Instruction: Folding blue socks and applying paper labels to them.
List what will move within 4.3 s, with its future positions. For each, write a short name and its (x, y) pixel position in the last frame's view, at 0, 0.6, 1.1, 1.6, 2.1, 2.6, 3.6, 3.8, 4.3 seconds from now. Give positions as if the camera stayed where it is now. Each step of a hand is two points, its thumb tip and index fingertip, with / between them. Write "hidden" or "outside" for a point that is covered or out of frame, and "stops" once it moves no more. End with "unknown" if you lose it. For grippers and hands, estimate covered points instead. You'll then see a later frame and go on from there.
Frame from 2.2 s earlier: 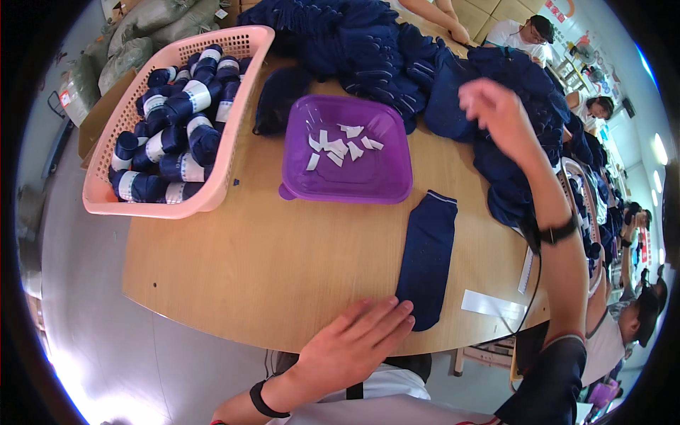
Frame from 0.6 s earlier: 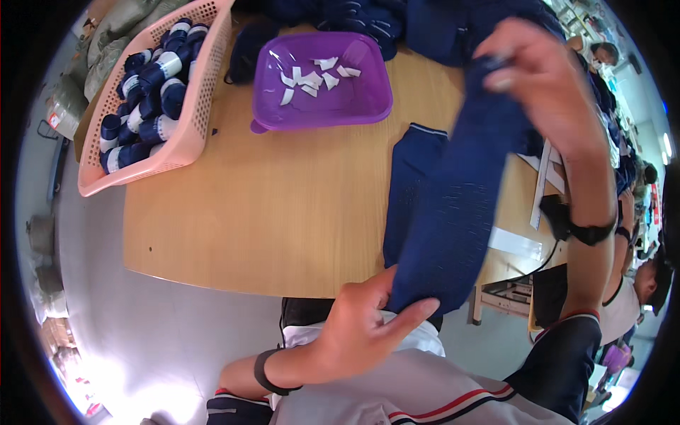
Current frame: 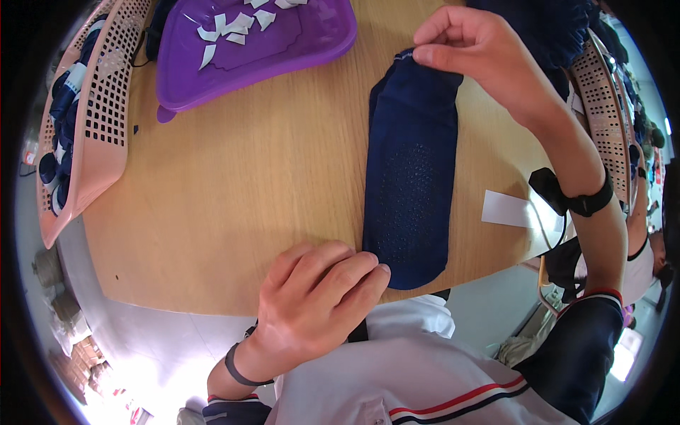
navy blue sock: (374, 112) (388, 167) (417, 236) (410, 253) (404, 244) (439, 253) (388, 209) (417, 98) (450, 36)
navy blue sock: (411, 170) (422, 210) (423, 244) (408, 251) (407, 245) (448, 278) (384, 211) (414, 98) (450, 36)
left hand: (361, 286)/(380, 274) (385, 313)/(405, 310) (391, 279)/(408, 201) (388, 306)/(395, 264) (367, 316)/(370, 261) (407, 336)/(407, 263) (395, 289)/(425, 249) (389, 282)/(411, 232) (411, 289)/(425, 233)
right hand: (421, 61)/(416, 44) (425, 95)/(428, 75) (429, 176)/(404, 122) (461, 260)/(437, 259) (418, 301)/(417, 299) (472, 213)/(449, 151) (412, 264)/(378, 175) (429, 112)/(413, 48) outside

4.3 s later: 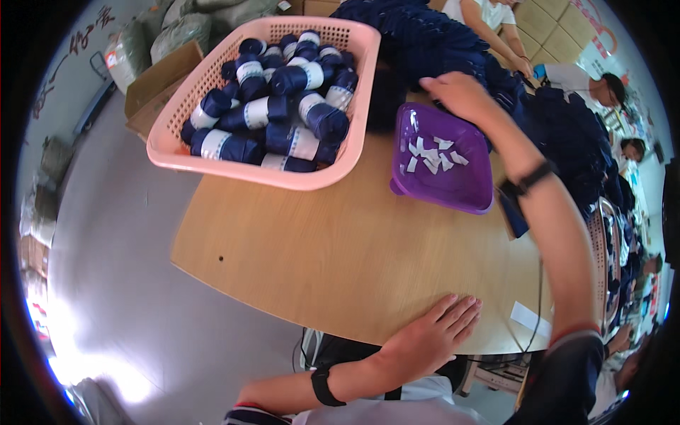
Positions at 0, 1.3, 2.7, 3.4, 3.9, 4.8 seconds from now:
left hand: (455, 355)/(476, 316) (412, 201)/(421, 165) (456, 282)/(491, 260) (476, 318)/(491, 252) (471, 326)/(495, 248) (437, 345)/(471, 312)
right hand: (423, 84)/(436, 93) (491, 291)/(500, 263) (488, 286)/(473, 303) outside/(413, 376) (492, 286)/(498, 302) (518, 198)/(513, 206)

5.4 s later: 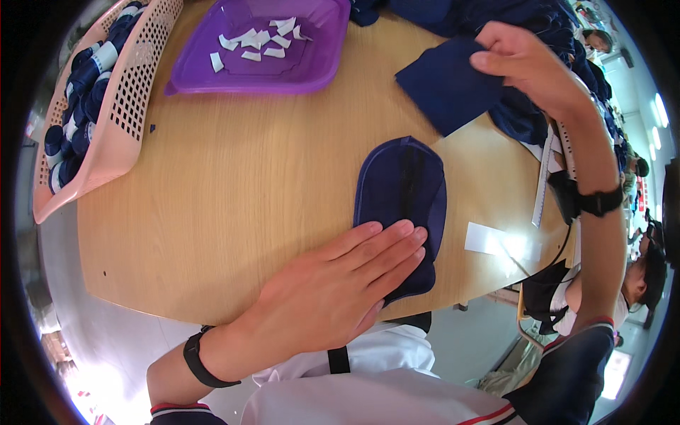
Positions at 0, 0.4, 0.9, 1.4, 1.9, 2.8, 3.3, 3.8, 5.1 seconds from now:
navy blue sock: (448, 85) (404, 208) (401, 206) (391, 238) (399, 226) (415, 202) hidden hidden hidden
navy blue sock: (448, 85) (406, 207) (404, 206) (391, 238) (409, 261) (415, 195) (399, 196) (387, 179) (413, 249)
navy satin eye mask: (402, 212) (396, 245) (409, 285) (407, 265) (397, 285) (412, 269) (400, 284) (396, 275) (391, 259)
left hand: (376, 305)/(416, 253) (374, 307)/(408, 256) (365, 316)/(420, 263) (370, 345)/(421, 296) (352, 300)/(419, 269) (370, 305)/(434, 233) (366, 309)/(416, 263) (362, 300)/(420, 250) (383, 269)/(415, 252)
right hand: (476, 58)/(474, 56) (422, 163)/(409, 116) (414, 159)/(397, 117) (384, 206)/(348, 177) (395, 222)/(361, 190) (442, 201)/(424, 170) (439, 235)/(420, 215) (507, 136)/(504, 128) (518, 191)/(520, 160)

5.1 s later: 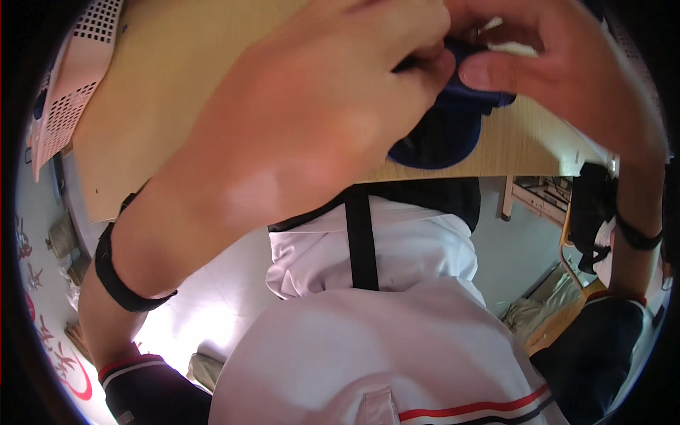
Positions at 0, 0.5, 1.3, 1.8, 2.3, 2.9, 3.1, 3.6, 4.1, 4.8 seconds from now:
navy blue sock: (462, 85) (471, 65) hidden hidden hidden hidden hidden hidden hidden hidden
navy satin eye mask: (438, 122) (470, 81) (501, 110) (491, 105) (450, 120) (353, 35) (389, 51) (514, 115) (507, 92) (575, 83)
white paper label with blue trim: (569, 106) (569, 106) (569, 106) (569, 106) (569, 106) (593, 201) (662, 207) hidden (459, 157) (493, 69)
left hand: (417, 107)/(462, 77) (423, 148)/(477, 114) (439, 180)/(428, 88) (482, 178)/(414, 49) (471, 160)/(407, 66) (294, 30)/(359, 2) (355, 54)/(387, 11) (524, 134)/(504, 69) (432, 109)/(485, 65) (499, 144)/(531, 91)
right hand: (597, 92)/(598, 54) (597, 88)/(600, 60) (482, 91)/(487, 48) (487, 170)/(522, 0) (521, 120)/(519, 23) (582, 203)/(595, 178) unknown

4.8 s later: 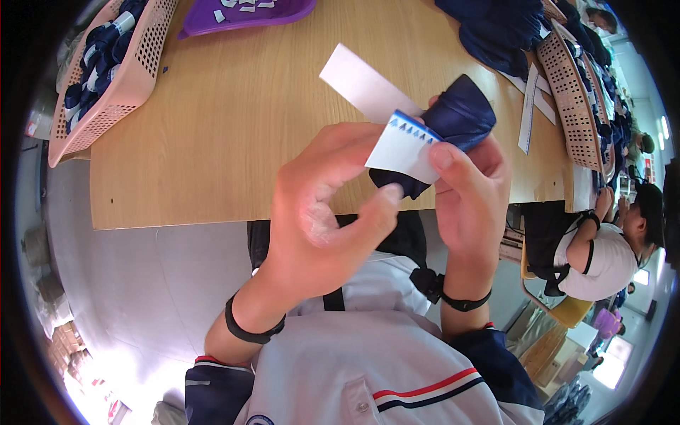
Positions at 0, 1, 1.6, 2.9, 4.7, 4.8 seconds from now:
navy satin eye mask: (441, 133) (471, 181) (462, 126) (457, 171) (517, 179) (520, 181)
white paper label with blue trim: (398, 138) (459, 186) (449, 160) (445, 178) (560, 207) (564, 208)
left hand: (402, 172)/(412, 145) (441, 173)/(424, 153) (407, 178)/(434, 120) (385, 144)/(403, 129) outside outside
right hand: (424, 148)/(427, 112) (476, 245)/(483, 137) (477, 164)/(457, 108) (490, 200)/(470, 110) (556, 179)/(509, 133) (553, 177)/(506, 138)

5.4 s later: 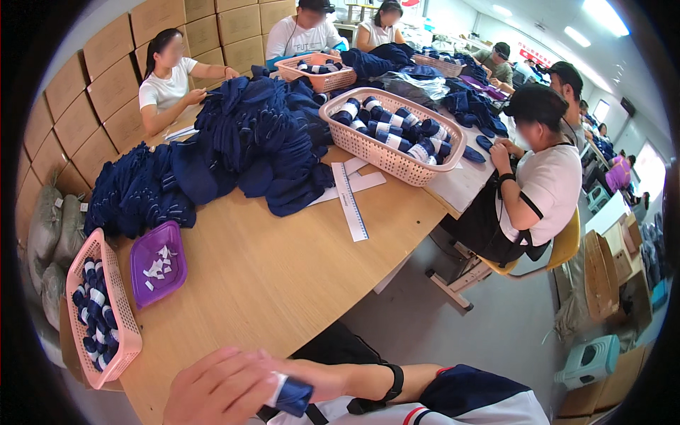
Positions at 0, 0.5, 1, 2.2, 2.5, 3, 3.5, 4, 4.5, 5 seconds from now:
left hand: (255, 395)/(272, 382) (77, 324)/(63, 309) (92, 321)/(77, 305) (127, 328)/(106, 295) (126, 339)/(104, 305) (121, 329)/(105, 310) (113, 309)/(88, 253) (408, 214)/(391, 127) (462, 202)/(438, 164) (382, 197)/(379, 184)
right hand: (268, 350)/(243, 364) (313, 288)/(314, 274) (319, 290)/(320, 280) (332, 277)/(332, 275) (341, 283)/(342, 281) (348, 312)/(347, 306) (509, 358)/(506, 353) (606, 230)/(598, 208) (450, 91)/(450, 94) (423, 91)/(417, 77)

